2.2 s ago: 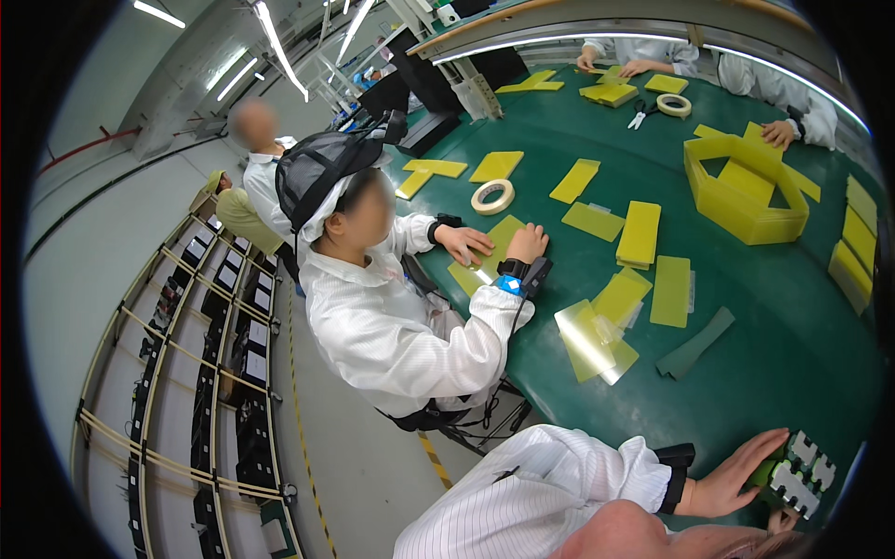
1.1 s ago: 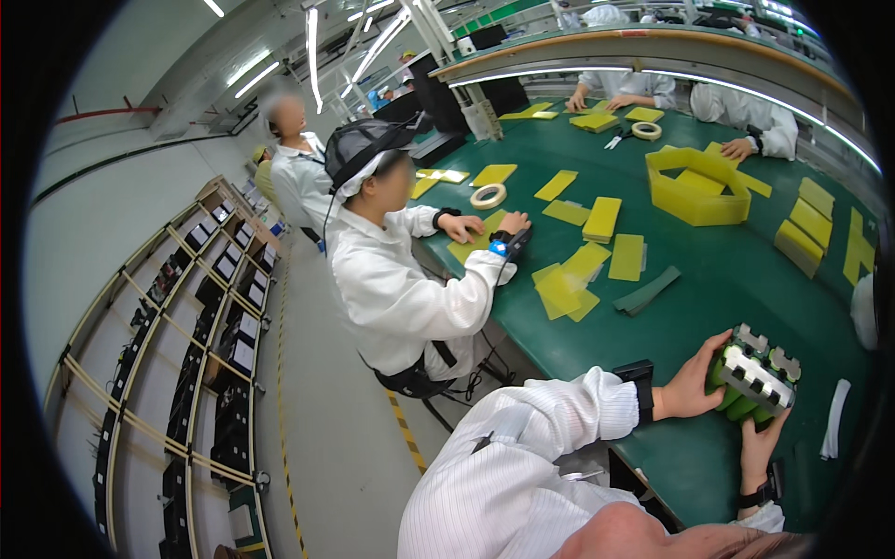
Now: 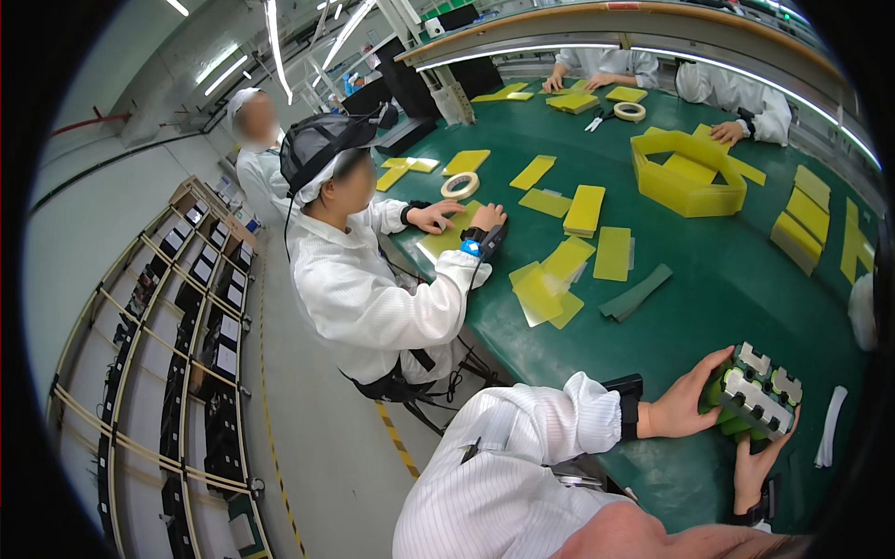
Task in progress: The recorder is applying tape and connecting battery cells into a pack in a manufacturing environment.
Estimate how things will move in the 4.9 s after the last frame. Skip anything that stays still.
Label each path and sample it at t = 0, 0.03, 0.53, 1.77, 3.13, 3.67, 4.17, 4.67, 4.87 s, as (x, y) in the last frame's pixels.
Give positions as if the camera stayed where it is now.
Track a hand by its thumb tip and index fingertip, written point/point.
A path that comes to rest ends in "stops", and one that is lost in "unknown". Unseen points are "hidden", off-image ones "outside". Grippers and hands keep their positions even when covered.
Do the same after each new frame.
right hand: (752, 436)/(796, 404) (753, 435)/(796, 405) (752, 438)/(790, 419) (748, 440)/(791, 412) (744, 448)/(778, 427) (746, 441)/(784, 416) (753, 437)/(788, 420) (759, 439)/(787, 425) (755, 436)/(785, 417)

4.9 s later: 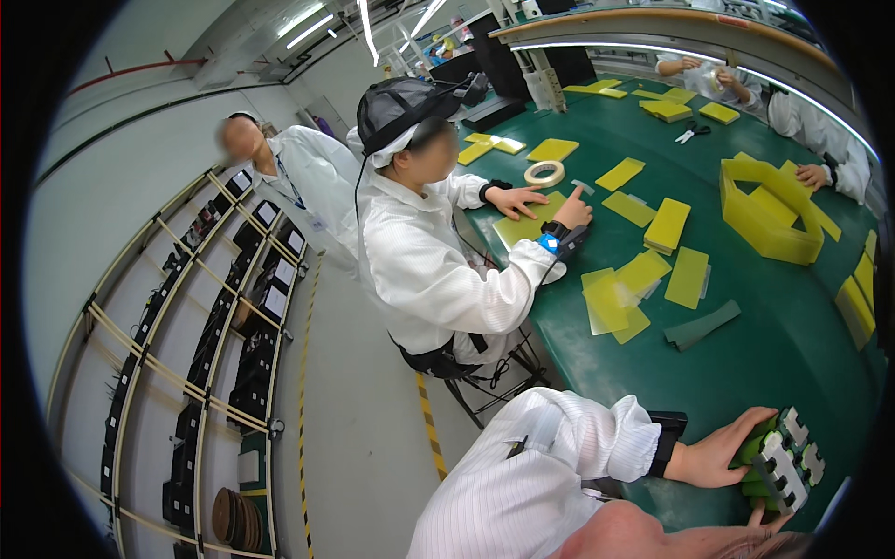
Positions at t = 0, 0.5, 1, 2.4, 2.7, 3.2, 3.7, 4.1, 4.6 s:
right hand: (766, 502)/(796, 491) (761, 501)/(804, 485) (766, 507)/(805, 498) (757, 507)/(806, 485) (758, 507)/(803, 485) (762, 509)/(806, 489) (762, 511)/(811, 490) (761, 510)/(809, 489) (767, 504)/(814, 480)

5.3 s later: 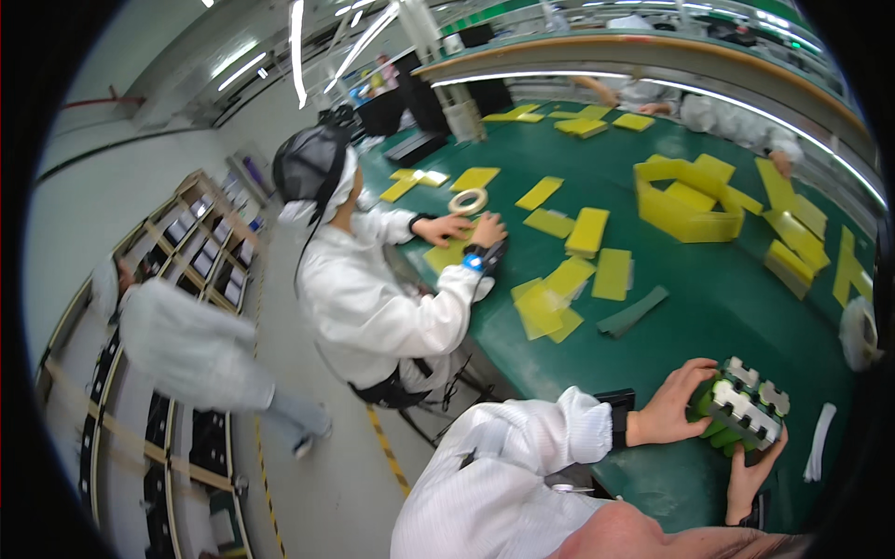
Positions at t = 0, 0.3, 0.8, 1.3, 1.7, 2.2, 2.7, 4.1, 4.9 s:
left hand: (705, 418)/(716, 371) (712, 423)/(723, 371) (714, 424)/(728, 365) (714, 422)/(724, 370) (709, 420)/(721, 370) (716, 400)/(725, 348) (691, 409)/(683, 397) (694, 386)/(696, 374) (699, 388)/(702, 374)
right hand: (744, 449)/(780, 419) (764, 438)/(795, 421) (765, 438)/(799, 419) (765, 440)/(793, 422) (758, 442)/(788, 424) (747, 435)/(783, 409) (783, 445)/(803, 425) (764, 435)/(785, 400) (767, 433)/(790, 394)

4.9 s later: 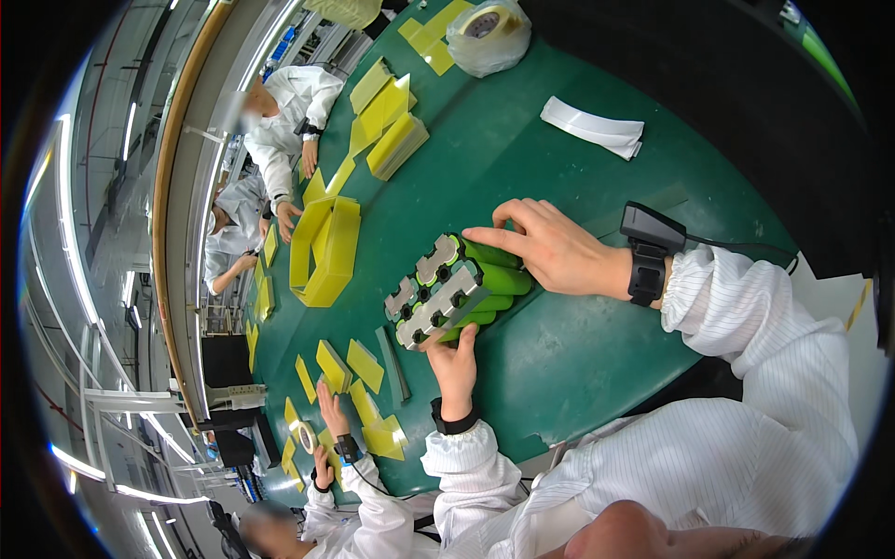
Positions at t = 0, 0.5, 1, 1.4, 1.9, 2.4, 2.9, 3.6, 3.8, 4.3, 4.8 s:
dark green insulating paper strip: hidden hidden hidden hidden hidden hidden hidden hidden (584, 307) (538, 325) (531, 336)
left hand: (469, 323)/(459, 314) (477, 319)/(464, 310) (478, 314)/(421, 302) (470, 313)/(414, 299) (466, 316)/(413, 302) (476, 308)/(430, 293) (466, 312)/(426, 303) (475, 335)/(479, 358) (510, 340)/(513, 332) (511, 349)/(521, 340) (516, 352)/(524, 345)
right hand: (529, 249)/(472, 233) (546, 255)/(491, 237) (563, 235)/(533, 214) (561, 232)/(542, 210) (562, 231)/(540, 205) (557, 253)/(529, 218) (572, 252)/(534, 210) (614, 228)/(597, 216) (553, 300)/(541, 281) (551, 322)/(514, 326) (567, 336)/(515, 342)

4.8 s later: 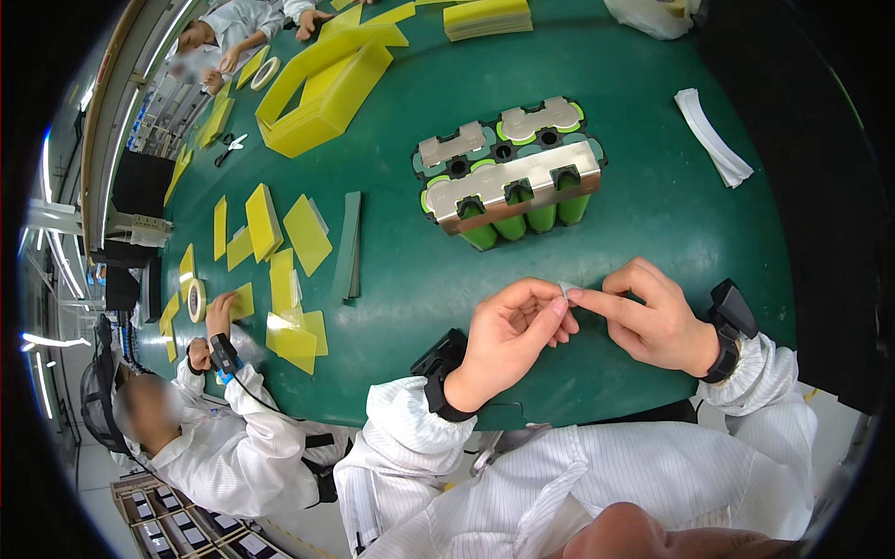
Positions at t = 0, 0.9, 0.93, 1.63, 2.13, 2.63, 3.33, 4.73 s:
dark green insulating paper strip: (573, 292) (572, 296) (572, 296) (603, 348) (595, 364) (591, 367) (637, 343) (599, 275)
white backing liner strip: hidden hidden hidden hidden (590, 334) (592, 335) hidden (730, 126)
left hand: (559, 304)/(567, 300) (557, 307)/(567, 305) (556, 306)/(566, 305) (571, 330)/(576, 328) (576, 333)/(579, 336) (575, 337)/(582, 336) (572, 314)/(572, 307) (496, 286)/(495, 283)
right hand: (615, 312)/(576, 293) (609, 319)/(573, 299) (610, 319)/(574, 299) (593, 346)/(574, 319) (597, 346)/(592, 320) (602, 335)/(599, 324) (595, 299)/(588, 295) (769, 140)/(766, 137)

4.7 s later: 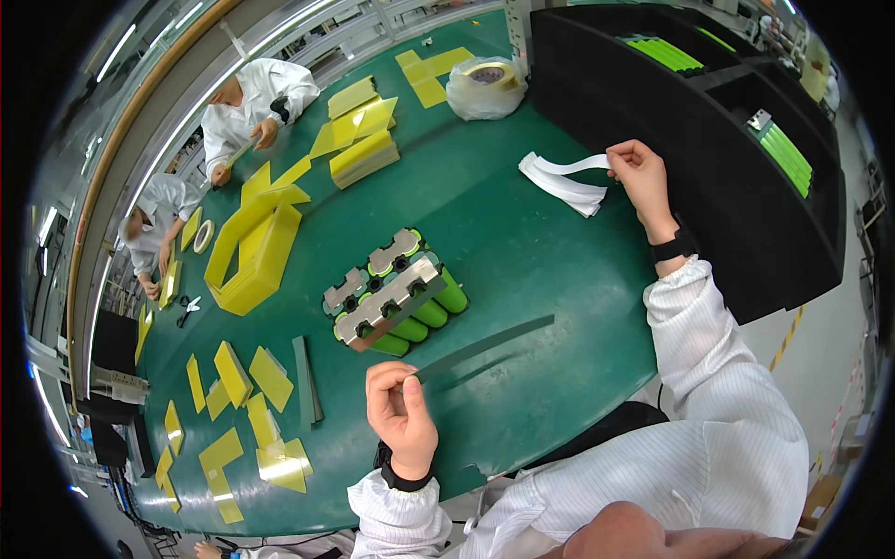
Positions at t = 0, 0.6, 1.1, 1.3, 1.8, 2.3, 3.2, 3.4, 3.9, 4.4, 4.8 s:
dark green insulating paper strip: (485, 342) (487, 342) (490, 341) (490, 341) (485, 338) (437, 326) (413, 326) (424, 321) (432, 320) (425, 319) (416, 314)
white backing liner strip: (573, 165) (562, 180) hidden hidden hidden hidden hidden hidden hidden hidden hidden
stack of white backing liners: (562, 189) (562, 189) (555, 182) (552, 183) (543, 181) (556, 186) stops
left hand: (410, 378)/(409, 376) (414, 376)/(413, 374) (419, 373)/(417, 372) (418, 374)/(417, 371) (413, 369)/(412, 368) (376, 366)/(380, 369) (361, 366)/(357, 354) (383, 363)/(360, 348) (374, 363)/(369, 364) (372, 357)/(368, 359) (364, 354)/(362, 354)
right hand: (611, 154)/(608, 153) (583, 189)/(594, 174) (578, 210)/(577, 179) (570, 213)/(572, 175) (552, 199)/(551, 182) (503, 298)/(502, 287) (483, 302)/(486, 298) (491, 299)/(494, 296) (496, 289)/(498, 287) (488, 287)/(490, 287) (474, 272)/(477, 273)

